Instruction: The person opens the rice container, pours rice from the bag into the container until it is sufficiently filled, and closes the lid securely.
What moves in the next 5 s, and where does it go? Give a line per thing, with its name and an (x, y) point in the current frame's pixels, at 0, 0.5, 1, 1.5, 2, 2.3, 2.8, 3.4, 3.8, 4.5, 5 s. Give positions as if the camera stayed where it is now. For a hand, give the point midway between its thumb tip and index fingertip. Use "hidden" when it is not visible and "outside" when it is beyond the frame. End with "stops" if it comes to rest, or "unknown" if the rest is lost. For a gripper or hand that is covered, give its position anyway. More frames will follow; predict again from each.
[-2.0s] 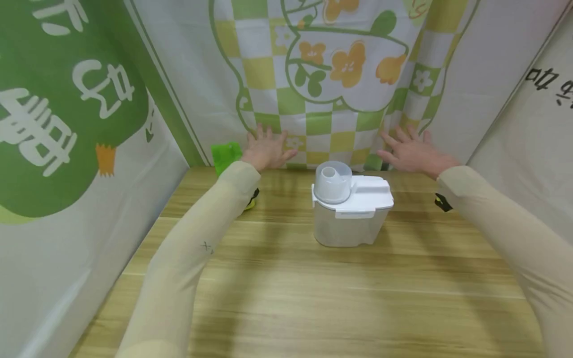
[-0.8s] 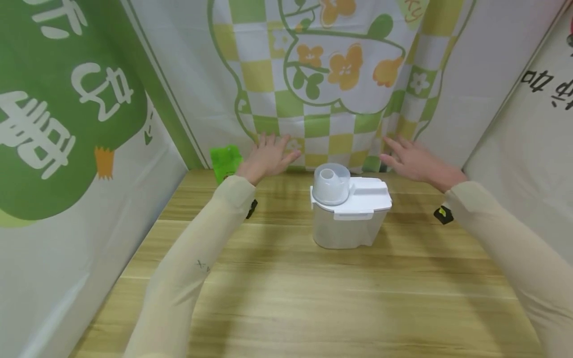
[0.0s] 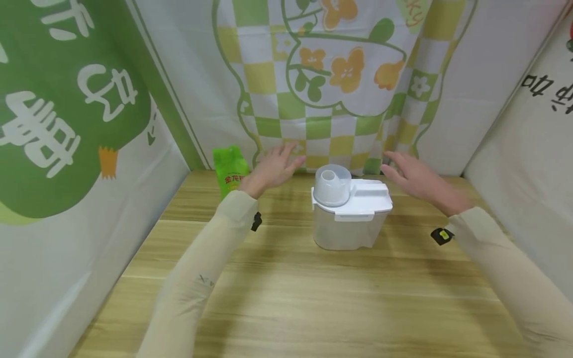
clear plastic rice container: (347, 229) (347, 229) (347, 229) (347, 229) (342, 228) (339, 228) stops
white lid with measuring cup: (351, 195) (351, 195) (351, 195) (351, 195) (344, 195) (341, 193) stops
left hand: (292, 151) (292, 160) (294, 166) (305, 179) (311, 187) stops
right hand: (372, 160) (370, 170) (369, 178) (370, 187) (365, 188) (363, 190) (367, 206) (360, 208) (357, 208) stops

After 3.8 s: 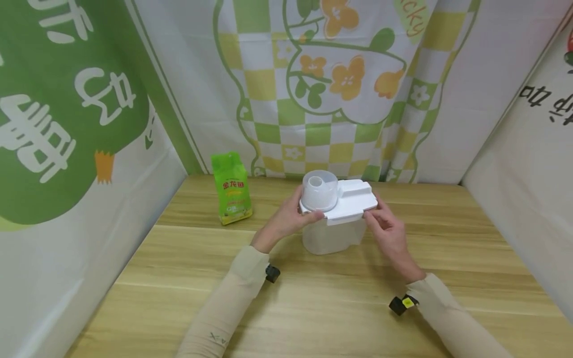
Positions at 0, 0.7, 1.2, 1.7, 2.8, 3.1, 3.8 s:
right hand: (356, 215) (353, 215) (353, 215) (353, 216) (353, 217) (354, 217) (369, 216)

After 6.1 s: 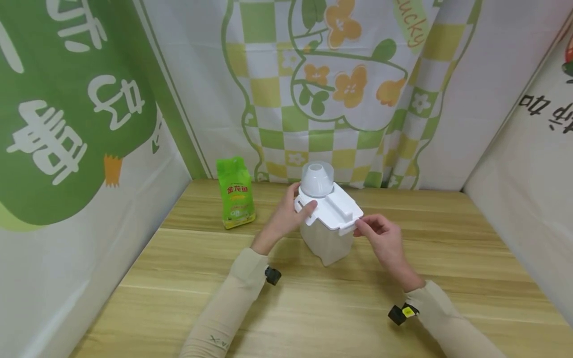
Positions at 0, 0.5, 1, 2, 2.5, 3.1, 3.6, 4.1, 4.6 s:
clear plastic rice container: (327, 240) (326, 240) (326, 240) (327, 240) (326, 243) (322, 249) stops
left hand: (300, 192) (300, 192) (300, 192) (299, 193) (306, 202) (320, 207) (323, 210) stops

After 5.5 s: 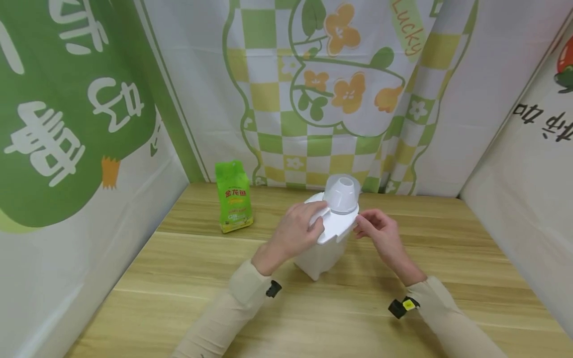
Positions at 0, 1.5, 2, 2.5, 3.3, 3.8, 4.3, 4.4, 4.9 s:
left hand: (315, 211) (319, 211) (319, 212) (318, 212) (314, 214) (308, 211) (302, 210) (302, 210) (301, 205)
right hand: (348, 217) (349, 218) (349, 218) (349, 216) (351, 221) (351, 232) (360, 218) (360, 215) (348, 215)

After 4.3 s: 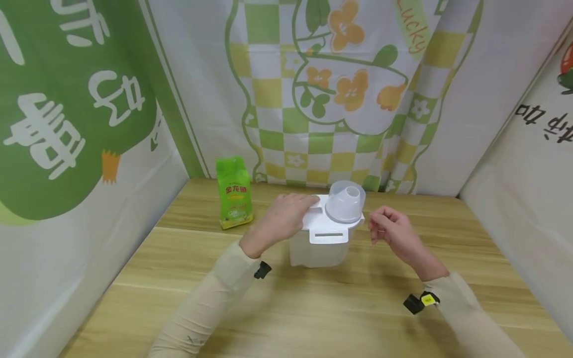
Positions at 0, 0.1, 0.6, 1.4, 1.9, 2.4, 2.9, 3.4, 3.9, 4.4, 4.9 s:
left hand: (303, 208) (303, 207) (302, 202) (307, 194) (306, 194) (305, 194) (284, 187) (279, 190) (282, 194) (295, 216) (297, 218)
right hand: (361, 216) (360, 213) (349, 213) (349, 217) (348, 217) (350, 215) (351, 215) (351, 215) (348, 192) (332, 194) (325, 202)

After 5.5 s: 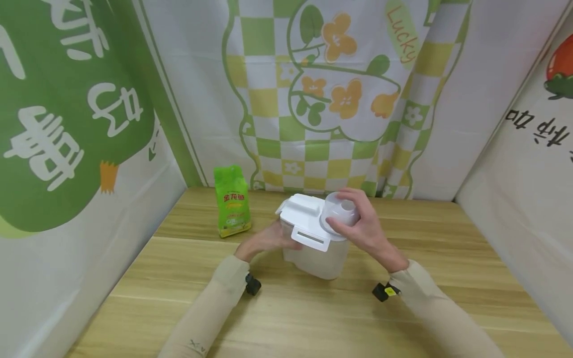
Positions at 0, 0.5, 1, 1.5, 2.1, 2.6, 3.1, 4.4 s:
clear plastic rice container: (316, 254) (318, 247) (319, 242) stops
white lid with measuring cup: (322, 219) (339, 206) (369, 199) (392, 205) (412, 210) (422, 217) (428, 222) (427, 228)
right hand: (324, 209) (346, 198) (375, 189) (393, 192) (409, 197) (418, 203) (424, 210) (420, 216)

